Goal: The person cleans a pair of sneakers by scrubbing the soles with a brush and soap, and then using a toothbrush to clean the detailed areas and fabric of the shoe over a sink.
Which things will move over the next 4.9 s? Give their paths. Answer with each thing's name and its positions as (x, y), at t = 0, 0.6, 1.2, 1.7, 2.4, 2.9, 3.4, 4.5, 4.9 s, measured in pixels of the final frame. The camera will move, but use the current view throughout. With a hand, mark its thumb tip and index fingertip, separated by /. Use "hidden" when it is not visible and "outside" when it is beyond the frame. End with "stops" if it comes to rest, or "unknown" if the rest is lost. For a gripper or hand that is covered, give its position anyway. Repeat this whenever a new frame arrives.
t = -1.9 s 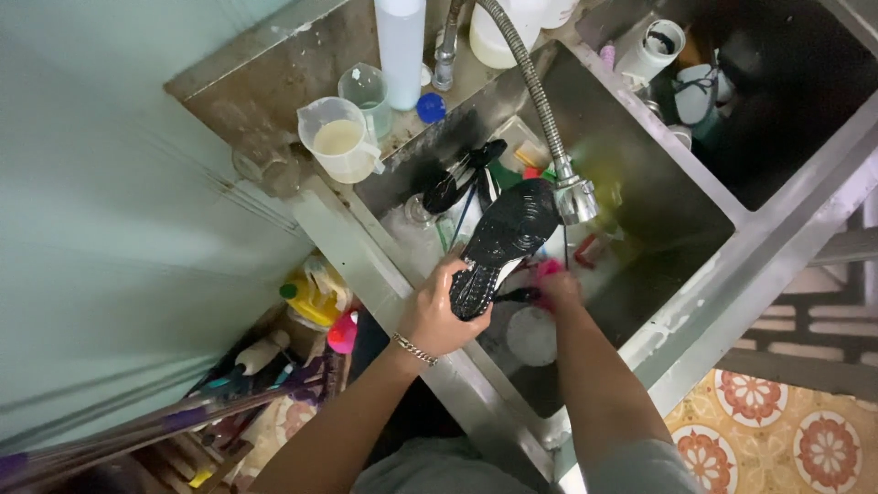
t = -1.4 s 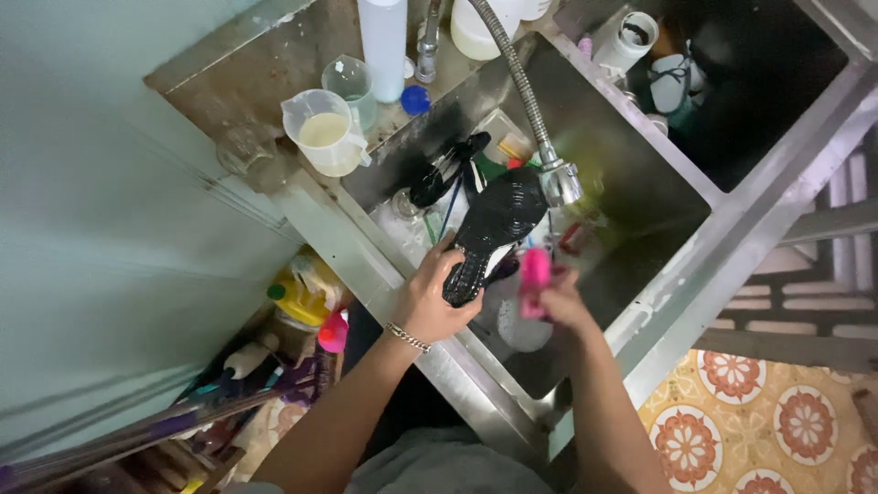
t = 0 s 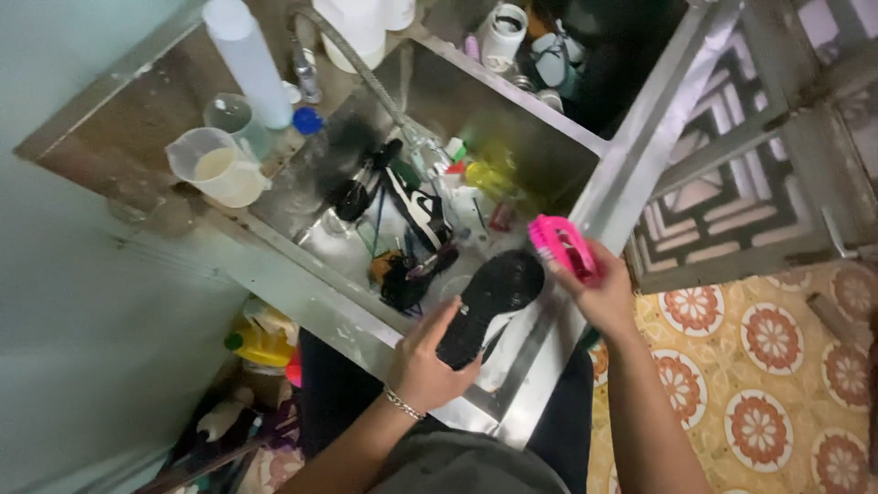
pink scrub brush: (562, 248) (527, 292) (525, 295) (542, 283) (551, 276) (535, 294) (523, 316) (504, 330) (481, 376)
left hand: (477, 354)/(459, 301) (488, 360)/(464, 311) (488, 362)/(463, 311) (488, 365)/(463, 312) (486, 370)/(464, 313) (485, 369)/(464, 314) (486, 370)/(464, 316) (481, 368)/(466, 315) (478, 387)/(463, 318)
right hand: (553, 271)/(563, 243) (518, 309)/(521, 282) (518, 310)/(523, 287) (536, 300)/(546, 280) (535, 289)/(548, 278) (522, 306)/(530, 296) (509, 337)/(521, 301) (490, 352)/(501, 332) (476, 400)/(473, 354)

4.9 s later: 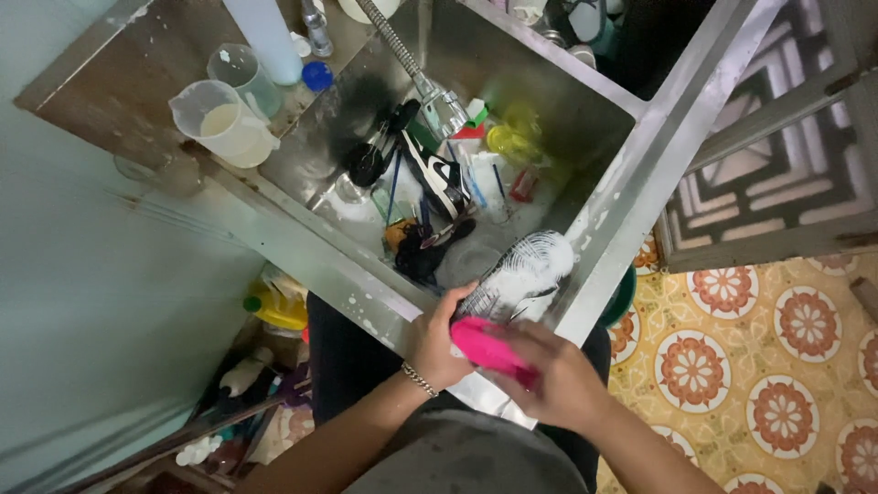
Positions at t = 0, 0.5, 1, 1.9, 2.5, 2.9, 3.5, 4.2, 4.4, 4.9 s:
pink scrub brush: (492, 350) (551, 302) (497, 342) (489, 329) (482, 337) (503, 314) (507, 322) (538, 314) (501, 350) (521, 315)
left hand: (489, 360)/(476, 290) (499, 347)/(472, 287) (493, 352)/(478, 294) (491, 352)/(470, 288) (495, 349)/(479, 296) (497, 342)/(477, 293) (498, 348)/(472, 287) (496, 350)/(474, 295) (493, 334)/(473, 290) (494, 344)/(475, 288)
right hand: (485, 375)/(484, 327) (541, 319)/(548, 291) (491, 371)/(494, 340) (482, 353)/(490, 307) (470, 364)/(475, 331) (505, 341)/(504, 312) (514, 348)/(504, 306) (532, 342)/(531, 317) (502, 375)/(505, 346) (506, 336)/(516, 318)

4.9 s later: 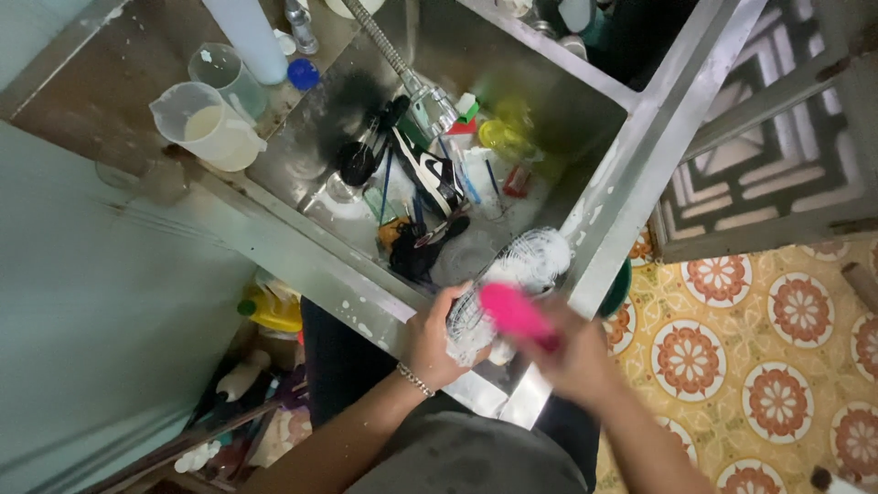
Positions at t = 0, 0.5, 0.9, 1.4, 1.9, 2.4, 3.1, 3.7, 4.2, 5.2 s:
pink scrub brush: (519, 316) (523, 312) (520, 295) (508, 319) (484, 331) (552, 275) (576, 260) stops
left hand: (492, 344)/(472, 289) (491, 347)/(468, 290) (492, 343)/(470, 289) (494, 347)/(471, 295) (487, 335)/(470, 296) (492, 338)/(475, 291) (482, 346)/(486, 278) (493, 361)/(496, 285) (484, 301)/(488, 276) (477, 289)/(473, 285)
right hand: (504, 337)/(514, 319) (511, 334)/(520, 298) (506, 317)/(515, 287) (507, 340)/(509, 307) (471, 357)/(481, 340) (535, 292)/(558, 281) (560, 269)/(578, 263) stops

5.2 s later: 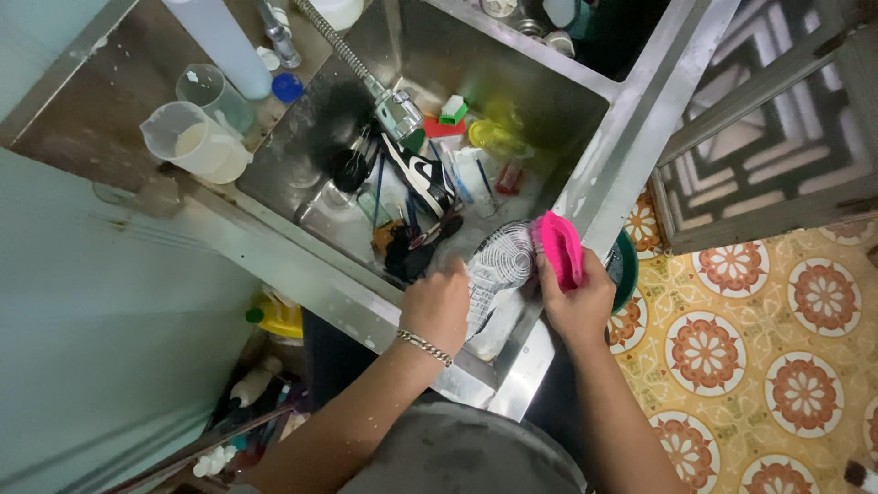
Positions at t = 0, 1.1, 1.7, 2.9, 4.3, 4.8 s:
black and white sneaker: (497, 281) (492, 288) (493, 287) (439, 221) (425, 222) (442, 207)
pink scrub brush: (558, 250) (558, 251) (559, 250) (492, 201) (477, 189) (498, 177)
metal faucet handle: (285, 48) (285, 48) (285, 48) (285, 48) (275, 22) (274, 23)
left hand: (460, 287)/(456, 283) (468, 292)/(460, 291) (478, 290)/(459, 283) (431, 249)/(416, 231) (319, 76)/(312, 55) (288, 63)/(285, 67)
right hand: (541, 259)/(562, 253) (541, 260)/(561, 254) (543, 258)/(562, 254) (458, 222)/(467, 208) (436, 230)/(454, 204) (451, 213)/(471, 192)

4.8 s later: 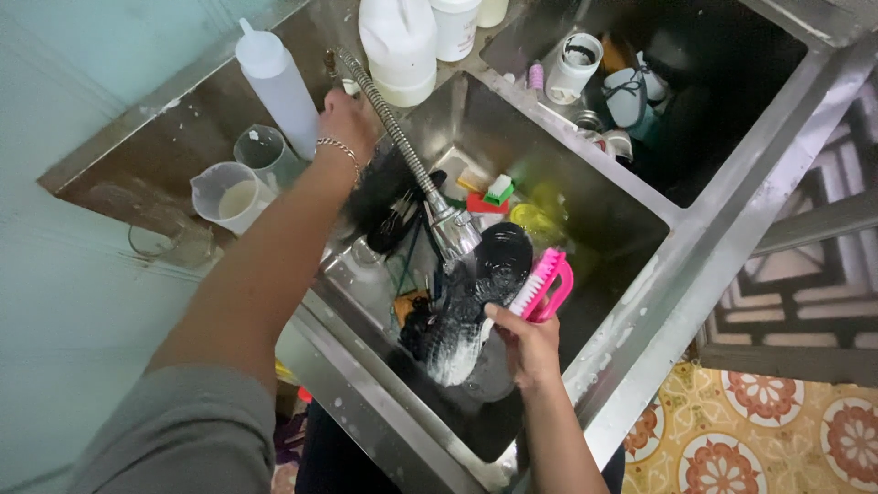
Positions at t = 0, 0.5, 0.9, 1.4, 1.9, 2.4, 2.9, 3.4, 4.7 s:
black and white sneaker: (477, 305) (483, 303) (474, 313) (491, 347) (496, 344) (500, 337) (503, 335) (502, 335) (494, 321)
pink scrub brush: (543, 287) (548, 285) (540, 286) (563, 329) (565, 322) (568, 320) (571, 318) (573, 318) (557, 316)
metal faucet handle: (346, 91) (348, 118) stops
left hand: (350, 129)/(346, 131) (400, 195)/(396, 151) (449, 340)/(441, 302) (455, 368)/(449, 325) (452, 364)/(449, 321) (454, 355)/(454, 316) (456, 355)/(457, 314) (462, 354)/(461, 313) (467, 360)/(450, 317)
right hand: (486, 316)/(511, 294) (493, 305)/(515, 289) (486, 314)/(510, 302) (485, 354)/(523, 333) (489, 354)/(528, 329) (493, 350)/(529, 326) (497, 346)/(536, 319) (498, 345)/(535, 318) (491, 346)/(532, 319)

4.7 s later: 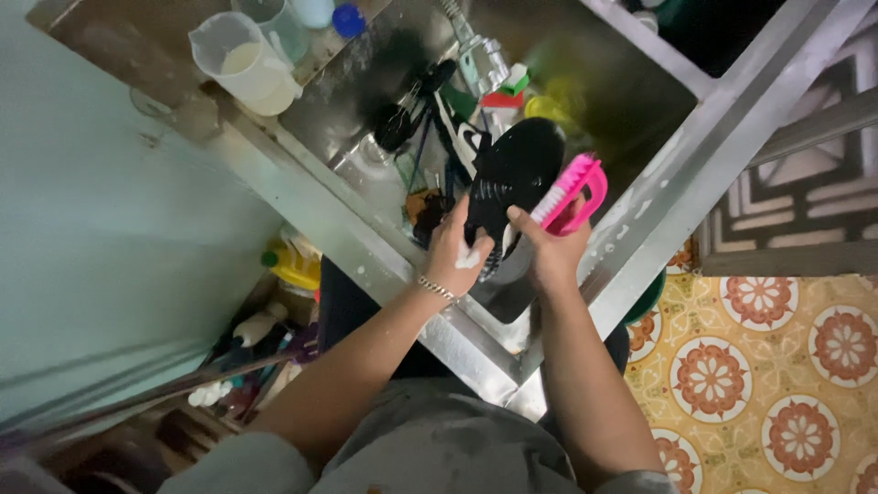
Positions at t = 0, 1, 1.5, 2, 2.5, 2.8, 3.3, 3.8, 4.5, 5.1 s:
black and white sneaker: (510, 192) (380, 252) (403, 249) (400, 231) (408, 224) (429, 252) (469, 256) (474, 258) (476, 236) (474, 230)
pink scrub brush: (572, 195) (463, 76) stops
small red brush: hidden hidden hidden hidden hidden hidden (528, 252) (533, 228) (493, 260) (479, 275)
left hand: (483, 233)/(465, 193) (381, 283)/(391, 264) (421, 286)/(414, 257) (420, 247)/(380, 197) (420, 231)/(380, 185) (436, 247)/(418, 202) (489, 262)/(497, 192) (468, 188)/(502, 203) (476, 198)/(500, 214) (481, 202)/(495, 219)
right hand: (508, 213)/(550, 187) (540, 161)/(552, 164) (533, 183)/(528, 176) (507, 151)/(518, 159) (491, 260)/(490, 256) (491, 254)/(488, 254) (519, 256)/(553, 223) (497, 240)/(527, 223) (478, 265)/(505, 240) (472, 266)/(488, 253)

